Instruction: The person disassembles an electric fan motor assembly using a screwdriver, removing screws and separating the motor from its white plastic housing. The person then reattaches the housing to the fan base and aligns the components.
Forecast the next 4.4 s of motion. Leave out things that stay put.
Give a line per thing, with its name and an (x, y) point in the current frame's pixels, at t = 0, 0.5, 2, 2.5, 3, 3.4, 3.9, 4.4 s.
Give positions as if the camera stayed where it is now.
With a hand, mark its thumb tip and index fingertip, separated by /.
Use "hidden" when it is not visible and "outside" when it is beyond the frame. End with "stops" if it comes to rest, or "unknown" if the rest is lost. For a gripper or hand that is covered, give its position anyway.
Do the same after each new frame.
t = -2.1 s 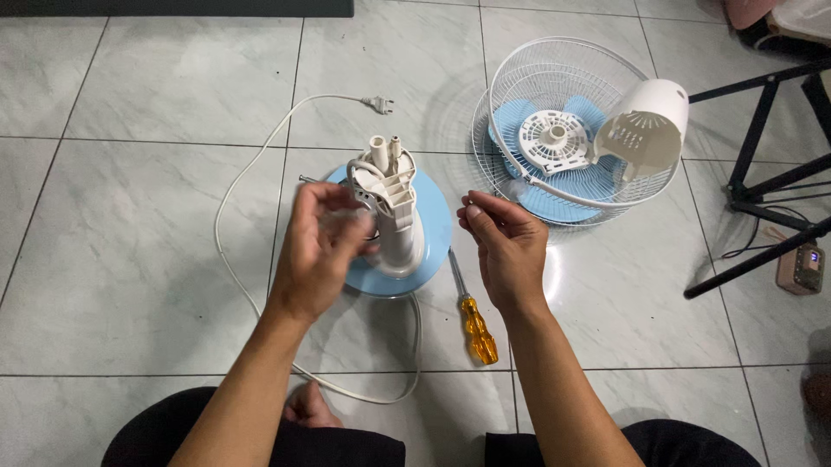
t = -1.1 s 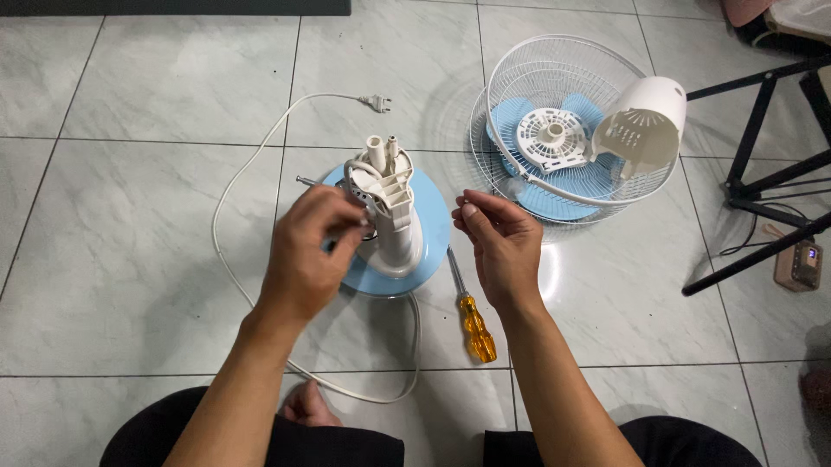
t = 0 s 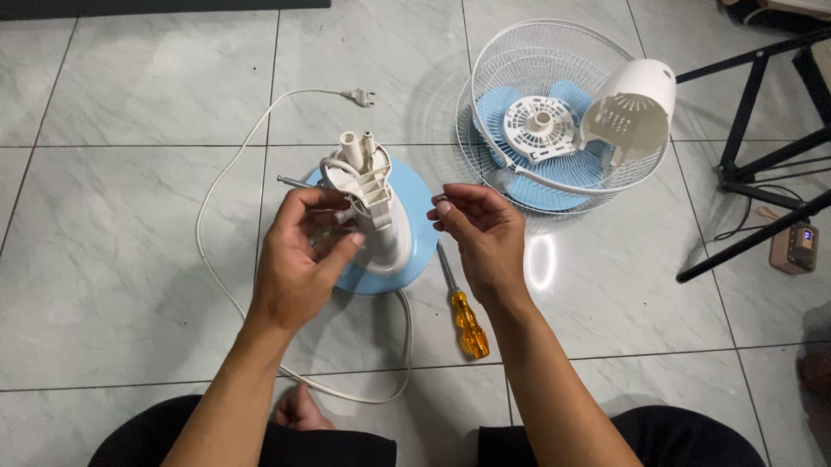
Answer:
gray wing bolt: (345, 217) (347, 211) (324, 202) (324, 205) (328, 206) (332, 207) (332, 208) (326, 205)
small metal nut: (439, 198) (436, 199) (385, 197) (377, 199) (381, 197) (383, 195) hidden hidden
left hand: (357, 234)/(344, 205) (351, 212)/(348, 198) (327, 211)/(313, 200) (318, 219)/(313, 205) (323, 216)/(318, 210) (327, 215)/(321, 213) (313, 210)/(321, 216) (311, 210)/(319, 220)
right hand: (443, 208)/(443, 191) (437, 208)/(440, 195) (392, 208)/(391, 193) (385, 207)/(380, 194) (388, 206)/(383, 193) (386, 203)/(381, 195) (387, 205)/(383, 192) (379, 237)/(379, 197)

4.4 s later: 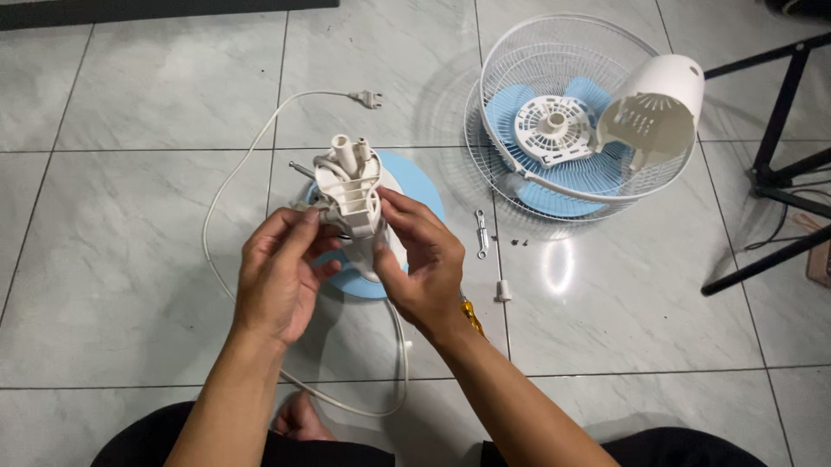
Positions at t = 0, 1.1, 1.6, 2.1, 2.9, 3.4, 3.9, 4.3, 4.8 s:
metal fan motor: (322, 215) (322, 215) (322, 215) (322, 215) (322, 215) (322, 215) (332, 212) (341, 206) (346, 206)
blue and white fan base with neck: (366, 223) (361, 232) (356, 235) (356, 236) (354, 234) (345, 235) stops
gray wing bolt: (321, 210) (334, 213) (329, 220) (326, 220) (327, 219) (338, 221) stops
left hand: (308, 214)/(317, 225) (342, 224)/(337, 211) (343, 225)/(336, 213) (327, 237)/(318, 211) (341, 234)/(330, 211) (306, 228)/(278, 215) (329, 222)/(332, 225) (321, 219)/(338, 223) (326, 203)/(363, 209)
right hand: (376, 242)/(376, 202) (362, 242)/(380, 207) (362, 244)/(379, 207) (363, 243)/(381, 208) (362, 243)/(379, 207) (363, 240)/(389, 198) (376, 241)/(392, 192) (380, 237)/(389, 193) (376, 240)/(384, 197)

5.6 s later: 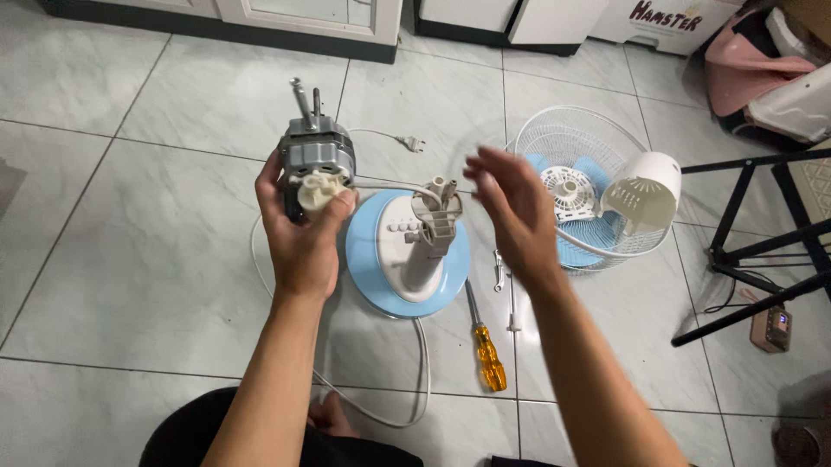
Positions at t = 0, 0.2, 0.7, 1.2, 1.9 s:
metal fan motor: (318, 165) (333, 166) (352, 165) (365, 164) (444, 152)
blue and white fan base with neck: (418, 253) (418, 253) (418, 253) (418, 253) (438, 262)
left hand: (347, 197)/(290, 151) (366, 197)/(301, 148) (406, 207)/(302, 128) (425, 216)/(302, 119) (431, 215)/(377, 79)
right hand: (476, 183)/(476, 147) (407, 156)/(419, 127) (338, 150)/(366, 160) (388, 119)/(380, 161) (422, 270)/(449, 178)

